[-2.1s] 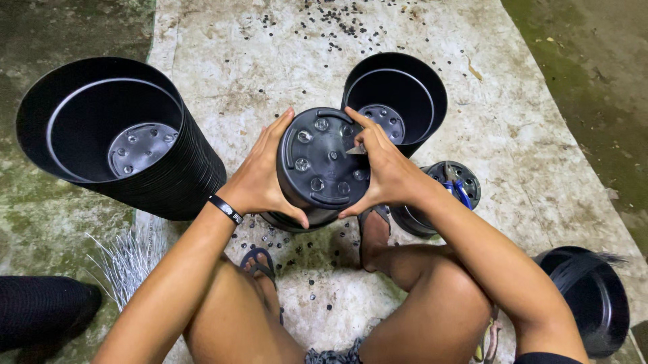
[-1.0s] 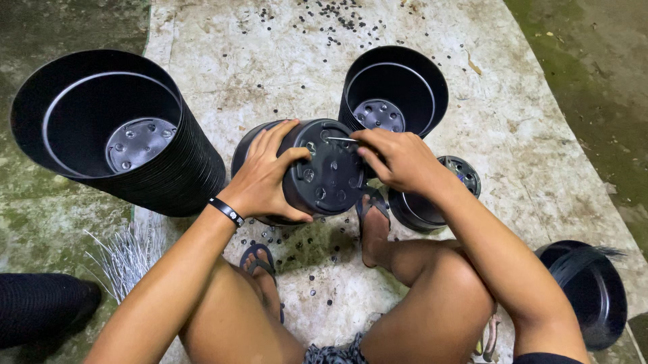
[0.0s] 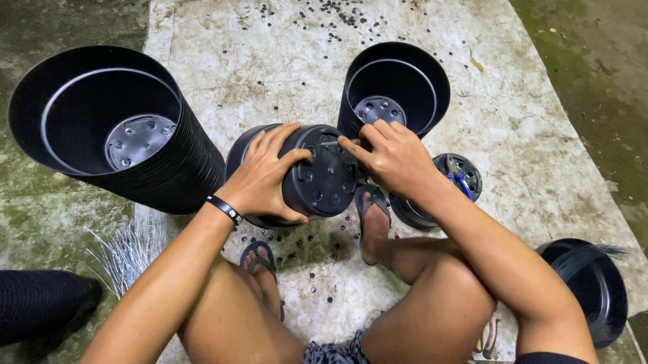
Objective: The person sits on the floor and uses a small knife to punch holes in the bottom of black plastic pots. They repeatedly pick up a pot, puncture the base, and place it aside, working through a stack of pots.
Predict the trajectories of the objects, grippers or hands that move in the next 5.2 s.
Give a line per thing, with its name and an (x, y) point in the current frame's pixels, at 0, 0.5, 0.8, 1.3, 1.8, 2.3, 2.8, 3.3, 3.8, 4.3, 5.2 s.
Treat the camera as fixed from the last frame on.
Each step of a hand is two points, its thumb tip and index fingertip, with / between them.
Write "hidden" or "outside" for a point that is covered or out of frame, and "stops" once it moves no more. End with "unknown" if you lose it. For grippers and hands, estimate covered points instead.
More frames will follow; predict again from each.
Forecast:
black plastic pot: (296, 173) (296, 174) (296, 173) (291, 166) (295, 161) (285, 151) (285, 150) (283, 156) (288, 158) (288, 157) (279, 151)
small knife: (340, 145) (342, 143) (344, 138) (347, 140) (352, 144) (342, 153) (341, 155) (347, 155) (361, 145) (353, 152) (349, 155)
left hand: (304, 221)/(310, 156) (305, 221)/(309, 156) (305, 220)/(310, 155) (301, 220)/(313, 160) (301, 222)/(322, 169) (296, 216)/(322, 165) (296, 216)/(326, 168) (297, 215)/(319, 164) (294, 202)/(282, 135) (298, 211)/(298, 149) (292, 216)/(312, 163)
right hand: (365, 159)/(339, 139) (367, 156)/(342, 136) (368, 154)/(348, 132) (373, 158)/(355, 137) (367, 157)/(357, 142) (344, 148)/(345, 158) (346, 150)/(348, 162) (346, 161)/(351, 157) (370, 153)/(372, 144) (360, 156)/(367, 151) (357, 165)/(357, 157)

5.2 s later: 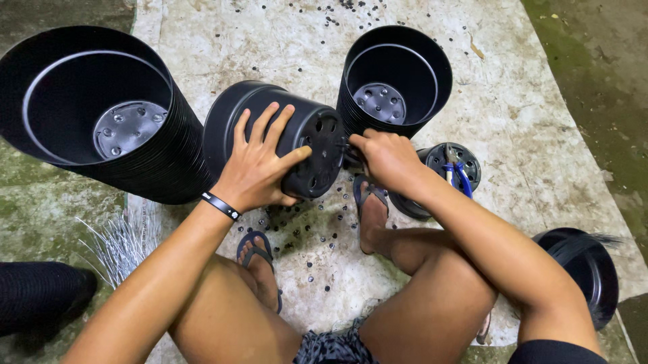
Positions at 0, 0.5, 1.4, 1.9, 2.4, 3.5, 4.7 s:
black plastic pot: (275, 140) (274, 134) (266, 127) (279, 135) (280, 137) (266, 101) (266, 102)
left hand: (289, 206)/(309, 152) (288, 205)/(310, 155) (288, 187)/(300, 156) (295, 189)/(284, 124) (296, 187)/(282, 123) (302, 152)/(308, 140) (297, 150)/(303, 143)
right hand: (356, 155)/(355, 146) (341, 131)/(349, 149) (340, 132)/(345, 157) (360, 140)/(360, 152) (359, 163)/(359, 148) (339, 147)/(349, 157) (342, 142)/(342, 160)

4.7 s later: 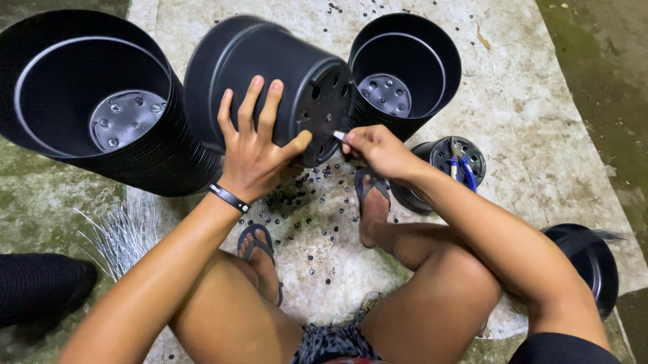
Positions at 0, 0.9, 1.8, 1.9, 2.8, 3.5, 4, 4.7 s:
black plastic pot: (268, 93) (258, 80) (277, 92) (278, 91) (262, 75) (271, 84) (276, 101) (278, 110)
small knife: (342, 136) (340, 126) (355, 112) (351, 121) (323, 139) stops
left hand: (299, 143)/(305, 136) (304, 137)/(303, 127) (307, 149)/(263, 98) (307, 149)/(264, 98) (305, 126)/(309, 118) (302, 120)/(310, 108) (293, 132)/(314, 98) (303, 174)/(315, 108)
right hand: (345, 135)/(345, 153) (338, 131)/(348, 137) (366, 122)/(367, 121) (364, 130)/(367, 127) (328, 146)/(333, 153) (322, 136)/(319, 158) (326, 145)/(328, 159) (329, 151)/(334, 135)

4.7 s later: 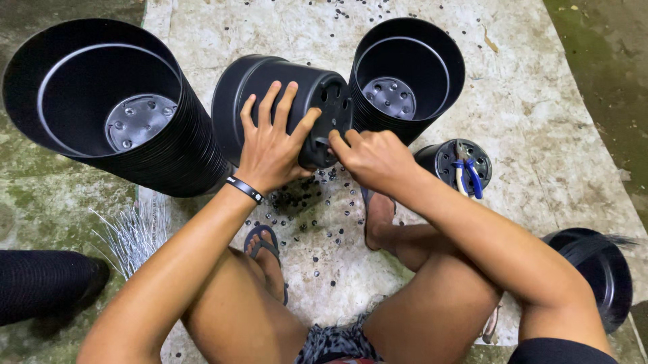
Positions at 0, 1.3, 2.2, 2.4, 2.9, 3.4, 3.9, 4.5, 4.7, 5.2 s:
black plastic pot: (282, 111) (283, 88) (421, 50) (410, 68) stops
black plastic pot: (98, 91) (98, 91) (109, 94) (107, 93) (130, 28) (352, 47) (330, 145) (294, 137) (297, 143) (299, 144)
small knife: (326, 142) (388, 98) (405, 78) (398, 82) (384, 75) (420, 92) (362, 129) (366, 115) (349, 123) (339, 129)
left hand: (308, 175)/(320, 110) (306, 134)/(225, 66) (179, 121)/(170, 129) (180, 119)/(169, 131) (78, 36)/(95, 59) (280, 134)/(278, 119) (314, 205)/(298, 86) (301, 185)/(288, 91) (305, 194)/(297, 101) (309, 202)/(315, 110)
right hand: (334, 152)/(339, 136) (366, 104)/(368, 115) (407, 102)/(414, 82) (397, 103)/(402, 79) (355, 101)/(374, 95) (399, 105)/(384, 57) (353, 202)/(364, 112) (367, 137)/(383, 119) (362, 138)/(363, 125) (360, 154)/(350, 123)

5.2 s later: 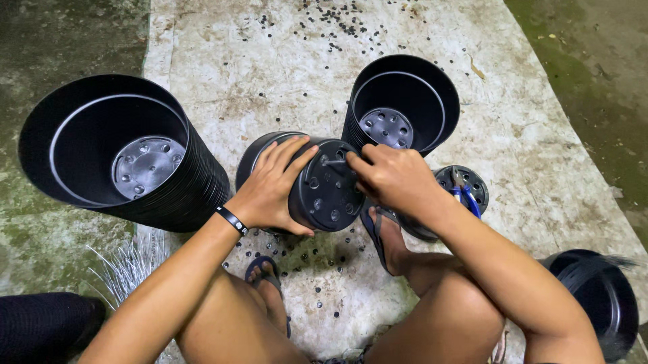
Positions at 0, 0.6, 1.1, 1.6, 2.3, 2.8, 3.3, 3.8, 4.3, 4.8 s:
black plastic pot: (302, 182) (287, 178) (286, 173) (289, 152) (293, 165) (293, 175) (288, 161) (283, 157) (293, 165) (292, 173)
small knife: (339, 163) (341, 166) (333, 161) (343, 164) (346, 168) (338, 162) (333, 161) (343, 158) (353, 150) (346, 158)
left hand: (311, 234)/(315, 146) (301, 228)/(320, 156) (301, 225)/(320, 156) (304, 216)/(320, 141) (305, 221)/(324, 150) (304, 228)/(318, 153) (300, 222)/(315, 147) (301, 214)/(306, 140) (301, 212)/(292, 154) (298, 226)/(305, 172)
right hand: (360, 186)/(349, 157) (358, 175)/(349, 155) (352, 172)/(347, 157) (344, 172)/(348, 169) (347, 178)/(349, 173) (335, 168)/(355, 168) (345, 157)/(349, 160) (342, 150)/(340, 171) (364, 158)/(367, 148) (361, 169)/(355, 159)

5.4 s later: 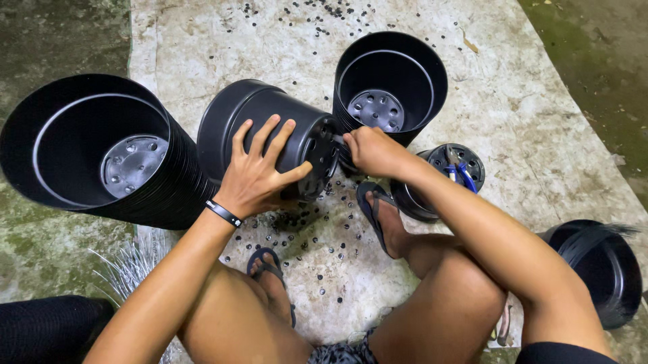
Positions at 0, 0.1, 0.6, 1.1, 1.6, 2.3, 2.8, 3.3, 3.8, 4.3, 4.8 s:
black plastic pot: (269, 139) (268, 138) (267, 135) (265, 142) (266, 143) (272, 146) (270, 138) (269, 147) (262, 126) (270, 141) (277, 147)
small knife: (341, 141) (340, 141) (339, 142) (334, 143) (340, 151) (338, 169) (337, 158) (329, 157) (335, 155) (329, 158) (316, 168)
left hand: (297, 194)/(309, 165) (292, 201)/(304, 165) (291, 183)/(305, 166) (290, 208)/(302, 170) (289, 188)/(267, 132) (293, 210)/(301, 161) (297, 199)/(301, 151) (298, 195)/(290, 141) (297, 180)/(303, 152) (300, 185)/(281, 131) (305, 196)/(298, 142)
right hand: (336, 129)/(348, 147) (338, 135)/(342, 163) (343, 135)/(341, 146) (335, 148)/(342, 153) (349, 153)/(351, 150) (334, 173)/(354, 181) (338, 151)/(341, 167) (340, 163)/(344, 155) (330, 152)/(344, 169) (340, 162)/(350, 161) (326, 176)/(333, 161)

